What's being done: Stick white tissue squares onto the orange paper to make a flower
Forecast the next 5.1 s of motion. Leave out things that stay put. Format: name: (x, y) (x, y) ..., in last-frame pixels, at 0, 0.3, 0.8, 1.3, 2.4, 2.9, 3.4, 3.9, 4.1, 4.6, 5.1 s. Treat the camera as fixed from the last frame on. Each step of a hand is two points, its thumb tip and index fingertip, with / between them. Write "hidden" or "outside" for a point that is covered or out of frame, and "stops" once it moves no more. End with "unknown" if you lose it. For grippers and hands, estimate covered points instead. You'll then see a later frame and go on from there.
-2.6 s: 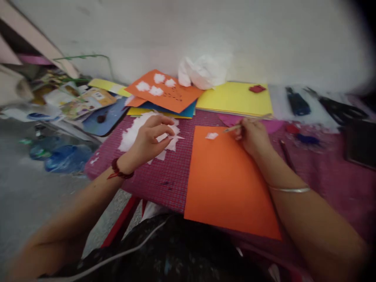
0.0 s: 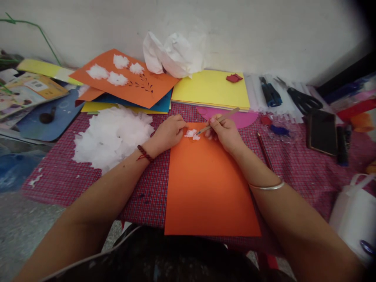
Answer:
flat wooden stick: (219, 121) (218, 120) (219, 120) (223, 119) (217, 120) (221, 119) (226, 118) (226, 118) (228, 119) (215, 126) (217, 123)
white tissue square: hidden hidden hidden hidden hidden hidden hidden (106, 149) (119, 150) (181, 128) (181, 139)
left hand: (182, 129)/(187, 132) (189, 131)/(192, 133) (195, 135)/(193, 137) (190, 131)/(188, 135) (185, 133)/(194, 136) (188, 133)/(197, 135) (143, 165)/(141, 166) (104, 144)/(104, 148) (114, 144)/(112, 149) (180, 127)/(180, 125) (181, 140)/(186, 135)
right hand: (207, 115)/(208, 125) (207, 114)/(208, 126) (206, 113)/(207, 125) (214, 108)/(213, 123) (208, 111)/(209, 124) (208, 113)/(210, 124) (218, 114)/(219, 119) (219, 114)/(218, 120) (218, 114)/(218, 120) (204, 123)/(204, 130) (206, 117)/(206, 127)

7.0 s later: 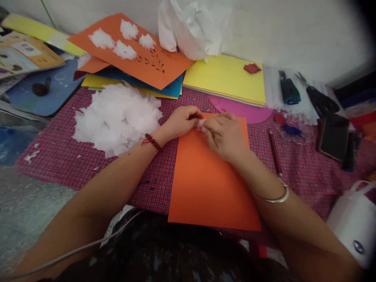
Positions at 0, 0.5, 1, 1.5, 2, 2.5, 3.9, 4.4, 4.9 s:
flat wooden stick: (243, 112) (244, 110) (232, 114) (230, 113) (237, 112) (236, 113) (246, 108) stops
left hand: (197, 121)/(202, 121) (190, 121)/(201, 120) (191, 118)/(200, 120) (196, 127)/(199, 125) (194, 123)/(194, 126) (197, 126)/(197, 129) (196, 104)/(195, 115) (138, 150)/(127, 169) (113, 127)/(110, 160)
right hand: (202, 127)/(201, 131) (239, 99)/(230, 114) (221, 108)/(219, 120) (222, 106)/(216, 117) (231, 102)/(223, 116) (228, 104)/(221, 116) (235, 105)/(235, 107) (235, 105)/(235, 112) (232, 102)/(228, 109)

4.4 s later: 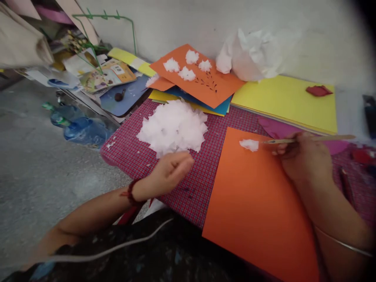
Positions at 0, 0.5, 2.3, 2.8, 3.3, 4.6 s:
flat wooden stick: (307, 139) (315, 140) hidden hidden (375, 199) (348, 158)
white tissue square: hidden hidden hidden hidden (168, 112) (242, 118)
left hand: (195, 160)/(182, 173) (184, 138)/(171, 162) (223, 186)/(219, 195) (173, 139)/(170, 127) (167, 117)/(160, 121) (243, 119)/(236, 125)

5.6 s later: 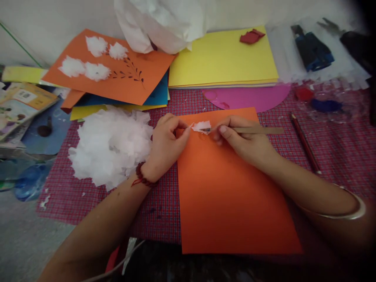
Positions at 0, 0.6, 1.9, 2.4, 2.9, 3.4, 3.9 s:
flat wooden stick: (242, 130) (243, 120) (250, 121) (242, 113) (245, 112) (243, 114) (246, 113)
left hand: (187, 128)/(186, 135) (193, 135)/(194, 140) (193, 128)/(195, 133) (189, 123)/(195, 127) (136, 178)/(139, 179) (97, 170)/(101, 171) (114, 171)/(108, 167)
right hand: (216, 125)/(217, 136) (223, 121)/(221, 126) (234, 119)/(228, 129) (228, 112)/(226, 120) (231, 110)/(230, 118) (231, 109)/(230, 120) (228, 111)/(229, 120)

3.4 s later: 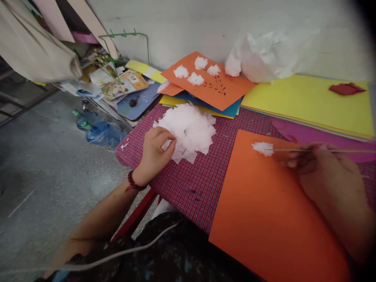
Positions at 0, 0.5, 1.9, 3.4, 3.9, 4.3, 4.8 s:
flat wooden stick: (323, 151) (328, 151) (320, 149) (331, 147) (345, 146) (349, 152) (338, 152)
white tissue square: hidden (178, 145) (249, 140) (250, 142) (280, 146) (273, 151) (281, 153)
left hand: (174, 140)/(175, 141) (179, 146)/(178, 141) (242, 137)/(244, 142) (243, 142)/(247, 141) (271, 147)/(273, 154) (267, 155)/(261, 160) (277, 156)/(278, 151)
right hand: (308, 142)/(304, 151) (304, 142)/(302, 151) (324, 138)/(309, 151) (323, 139)/(306, 148) (321, 137)/(306, 147) (347, 137)/(333, 150) (322, 143)/(305, 152)

